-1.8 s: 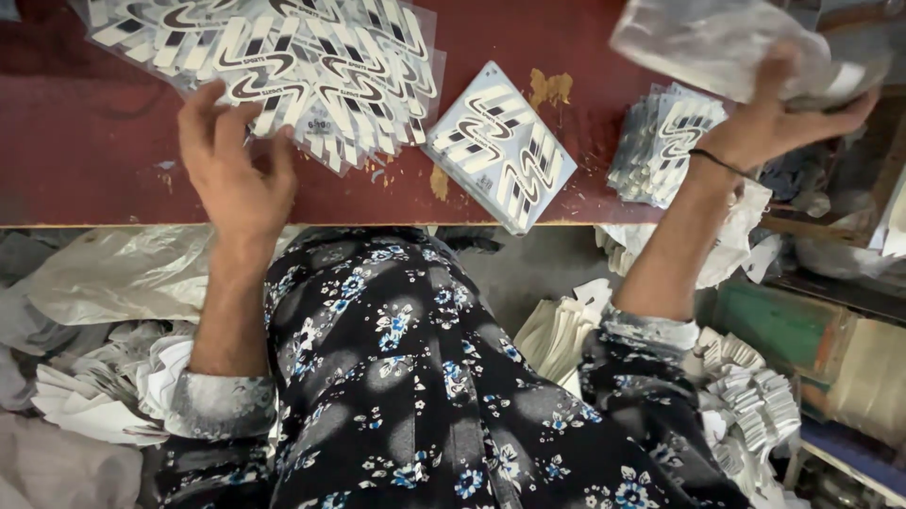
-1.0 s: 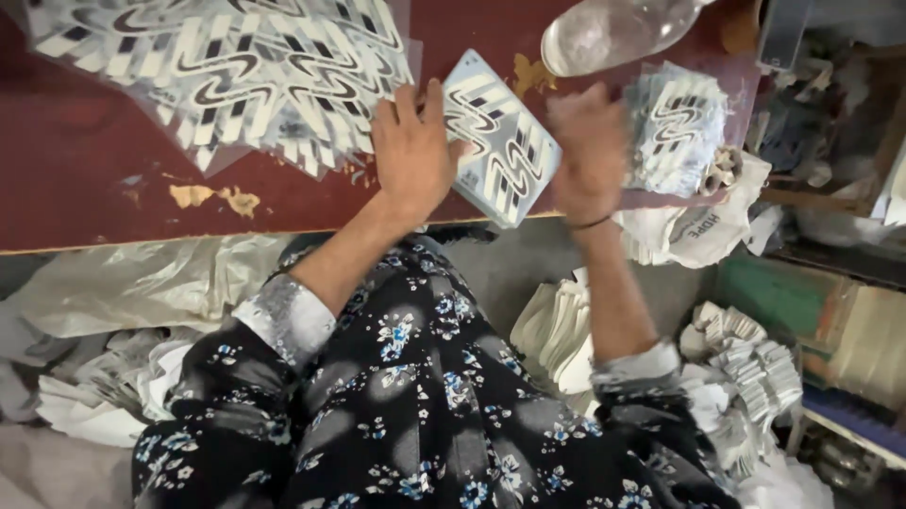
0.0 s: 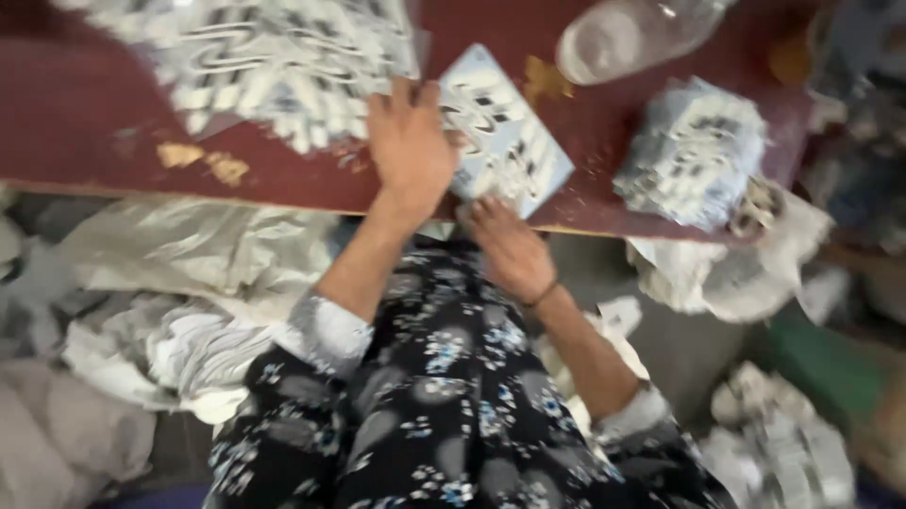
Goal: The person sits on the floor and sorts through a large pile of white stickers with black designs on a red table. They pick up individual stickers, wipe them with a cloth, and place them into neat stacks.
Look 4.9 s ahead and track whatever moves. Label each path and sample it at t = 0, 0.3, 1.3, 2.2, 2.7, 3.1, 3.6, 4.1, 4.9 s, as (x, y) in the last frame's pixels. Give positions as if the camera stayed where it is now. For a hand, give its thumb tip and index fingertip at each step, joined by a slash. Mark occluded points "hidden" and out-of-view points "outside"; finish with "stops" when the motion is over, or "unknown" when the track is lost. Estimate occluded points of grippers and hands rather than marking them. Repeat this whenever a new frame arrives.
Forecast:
small grey wiping cloth: (484, 195) (554, 224) (512, 134) (546, 205) (566, 191) (518, 159) (496, 194) (475, 228) (525, 165)
black and white sticker sheet: (498, 134) (501, 141) (324, 52) hidden hidden hidden hidden hidden hidden
black and white sticker sheet: hidden hidden (491, 121) (497, 146) (331, 39) (331, 39) hidden hidden hidden
black and white sticker sheet: hidden hidden hidden hidden (507, 144) (507, 144) (507, 144) (506, 145) (294, 54)
left hand: (456, 132)/(433, 86) (444, 122)/(443, 112) (462, 152)/(425, 90) (422, 125)/(416, 108) (354, 91)/(309, 58) (445, 144)/(422, 104) (440, 151)/(421, 104) (448, 142)/(435, 124) (463, 157)/(430, 108)
right hand: (497, 240)/(475, 215) (571, 254)/(569, 225) (500, 176)/(494, 136) (566, 228)/(555, 211) (587, 201)/(585, 179) (486, 219)/(511, 161) (469, 220)/(517, 137) (508, 256)/(484, 237) (468, 242)/(495, 175)

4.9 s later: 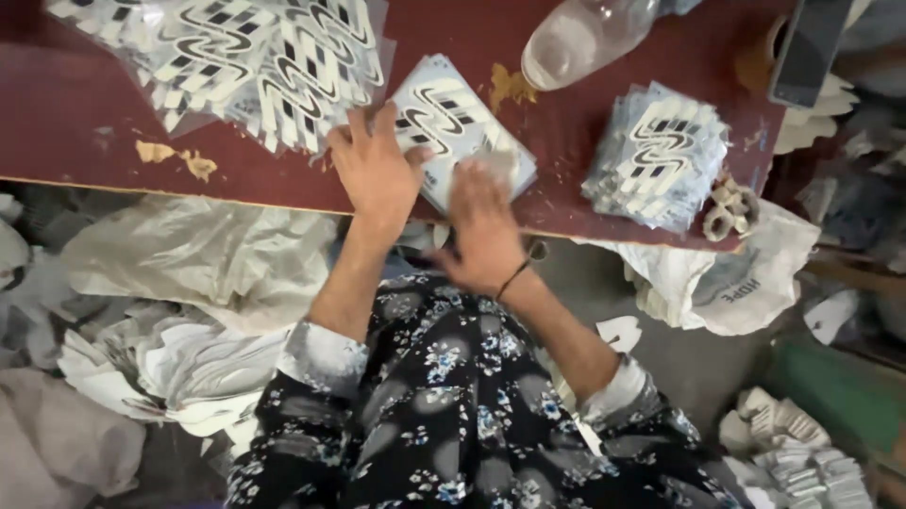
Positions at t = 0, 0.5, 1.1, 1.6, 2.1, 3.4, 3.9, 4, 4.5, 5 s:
small grey wiping cloth: (488, 167) (517, 130) (449, 228) (495, 164) (503, 137) hidden hidden hidden hidden hidden
black and white sticker sheet: (456, 136) (456, 136) (460, 130) (281, 63) (281, 63) hidden hidden hidden hidden hidden
black and white sticker sheet: hidden hidden hidden (452, 145) (452, 145) (575, 149) (466, 126) (466, 126) hidden hidden
left hand: (430, 160)/(395, 113) (426, 155)/(393, 117) (421, 150)/(400, 125) (424, 156)/(382, 106) (425, 165)/(392, 123) (533, 180)/(527, 155) (533, 226)/(517, 208) (536, 247)/(522, 214) (534, 227)/(526, 212) (539, 225)/(531, 209)
right hand: (435, 243)/(459, 177) (436, 237)/(464, 154) (491, 248)/(464, 229) (469, 211)/(490, 161) (439, 237)/(462, 158) unknown

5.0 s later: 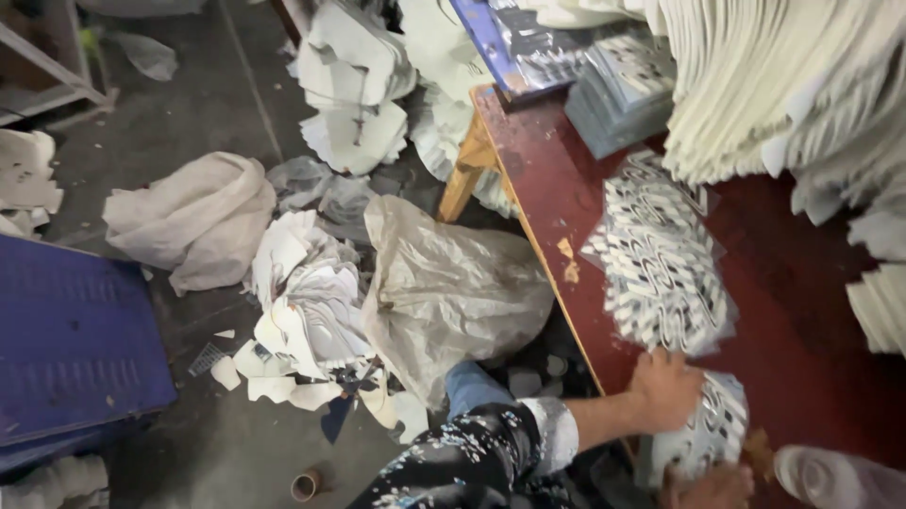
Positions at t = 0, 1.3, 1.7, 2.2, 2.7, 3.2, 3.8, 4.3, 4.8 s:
small grey wiping cloth: hidden hidden (698, 333) (636, 302) (630, 302) (644, 340) (685, 350) (684, 355) (668, 322)
black and white sticker sheet: (705, 427) (686, 352) (601, 193) hidden hidden hidden hidden hidden hidden
black and white sticker sheet: hidden hidden (656, 303) (656, 303) (656, 303) (656, 303) (656, 298) (590, 184) (590, 184)
left hand: (687, 400)/(683, 384) (649, 330)/(646, 324) (598, 216)/(579, 176) (630, 278)/(639, 249) (630, 278)/(635, 246) (632, 276)/(637, 249) (617, 252)/(628, 244) (648, 251)/(649, 241) (630, 264)/(626, 230)
right hand: (623, 461)/(681, 441) (632, 466)/(628, 421) (698, 340)/(701, 331) (595, 334)/(660, 299) (602, 336)/(656, 303) (628, 381)/(643, 345) (684, 380)/(687, 363) (697, 372)/(708, 362) (670, 342)/(683, 335)

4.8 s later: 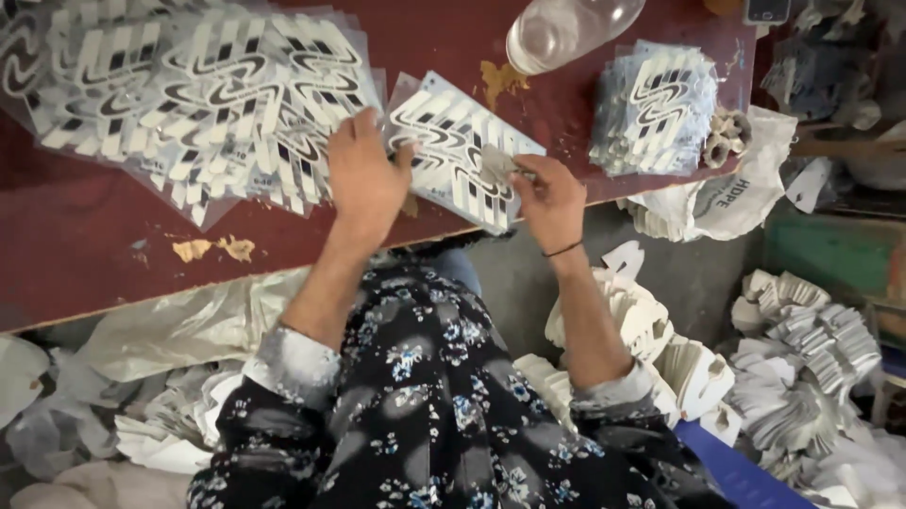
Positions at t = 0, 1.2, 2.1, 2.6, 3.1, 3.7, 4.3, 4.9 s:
small grey wiping cloth: (498, 164) (487, 212) (496, 161) (513, 152) (519, 143) (511, 160) (503, 211) (495, 263)
left hand: (416, 148)/(374, 116) (421, 150)/(396, 141) (421, 142)/(390, 121) (434, 160)/(415, 137) (425, 153)/(407, 123) (408, 131)/(408, 119) (405, 137)/(402, 125) (410, 148)/(405, 133)
right hand: (515, 184)/(520, 164) (506, 219)/(483, 199) (524, 188)/(514, 171) (525, 185)/(516, 165) (479, 200)/(462, 184) (508, 186)/(496, 180) (499, 160)/(481, 148) (518, 267)/(509, 265)

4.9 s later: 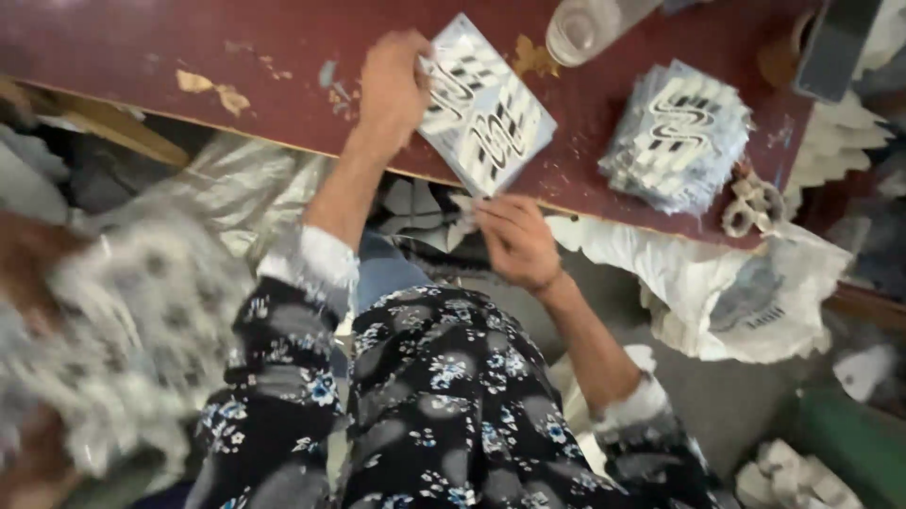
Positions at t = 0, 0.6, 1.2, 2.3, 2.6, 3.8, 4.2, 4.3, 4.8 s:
clear plastic bottle: (602, 20) (602, 20) outside outside outside stops
small grey wiping cloth: (464, 213) (632, 68) outside outside (600, 88) (516, 128) (485, 185) (489, 181) (540, 124)
black and white sticker sheet: (481, 107) (281, 9) (281, 9) (281, 9) (281, 9) (281, 9) (281, 9) (281, 9) hidden
black and white sticker sheet: hidden (480, 105) (480, 105) (480, 105) (480, 105) (480, 105) (480, 105) (480, 105) outside
left hand: (426, 76)/(423, 55) (434, 44)/(420, 4) (651, 38)/outside (612, 13)/outside (474, 45)/outside (432, 103)/(416, 78) (427, 98)/(410, 70) (416, 86)/(409, 62) (387, 72)/(351, 23)
right hand: (487, 230)/(476, 218) (642, 89)/(650, 61) (745, 32)/(744, 0) outside (618, 105)/(620, 74) (518, 154)/(518, 127) (509, 208)/(486, 187) (515, 203)/(501, 186) (552, 167)/(539, 137)

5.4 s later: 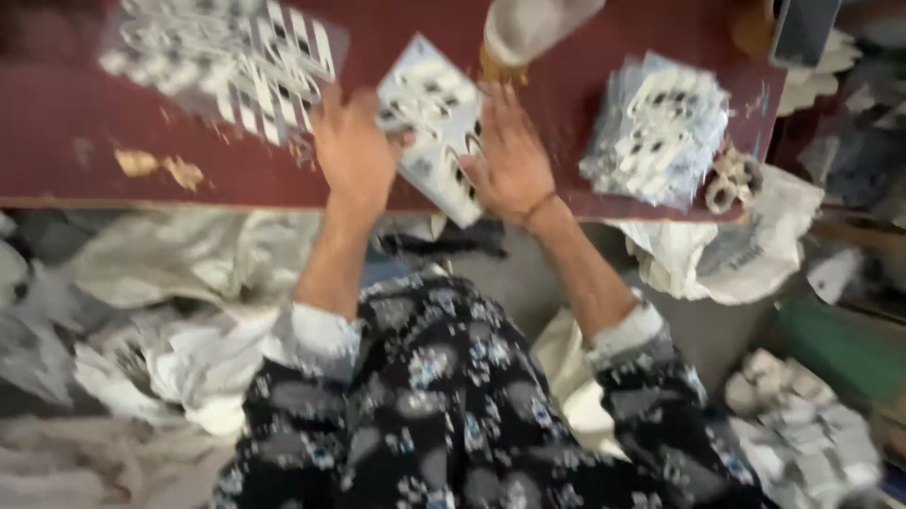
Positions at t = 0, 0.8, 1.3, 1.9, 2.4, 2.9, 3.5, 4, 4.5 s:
small grey wiping cloth: (499, 146) (481, 148) (486, 213) (506, 149) (483, 137) (436, 204) (475, 218) hidden hidden
black and white sticker sheet: (442, 127) (442, 127) (453, 132) (222, 64) (222, 64) (222, 64) hidden hidden hidden
black and white sticker sheet: hidden hidden hidden (446, 134) (446, 134) (446, 134) (337, 89) (241, 104) hidden
left hand: (408, 141)/(374, 98) (408, 130)/(381, 101) (403, 132)/(364, 95) (396, 119)/(342, 75) (408, 138)/(378, 100) (407, 129)/(375, 92) (240, 90)/(232, 85) (330, 224)/(304, 208) (359, 376)/(342, 377)
right hand: (463, 173)/(487, 108) (483, 180)/(478, 152) (501, 217)/(516, 193) (505, 158)/(516, 131) (435, 247)/(445, 158) (444, 247)/(433, 211) (480, 240)/(472, 228) (489, 260)/(482, 257) (417, 223)/(418, 199)

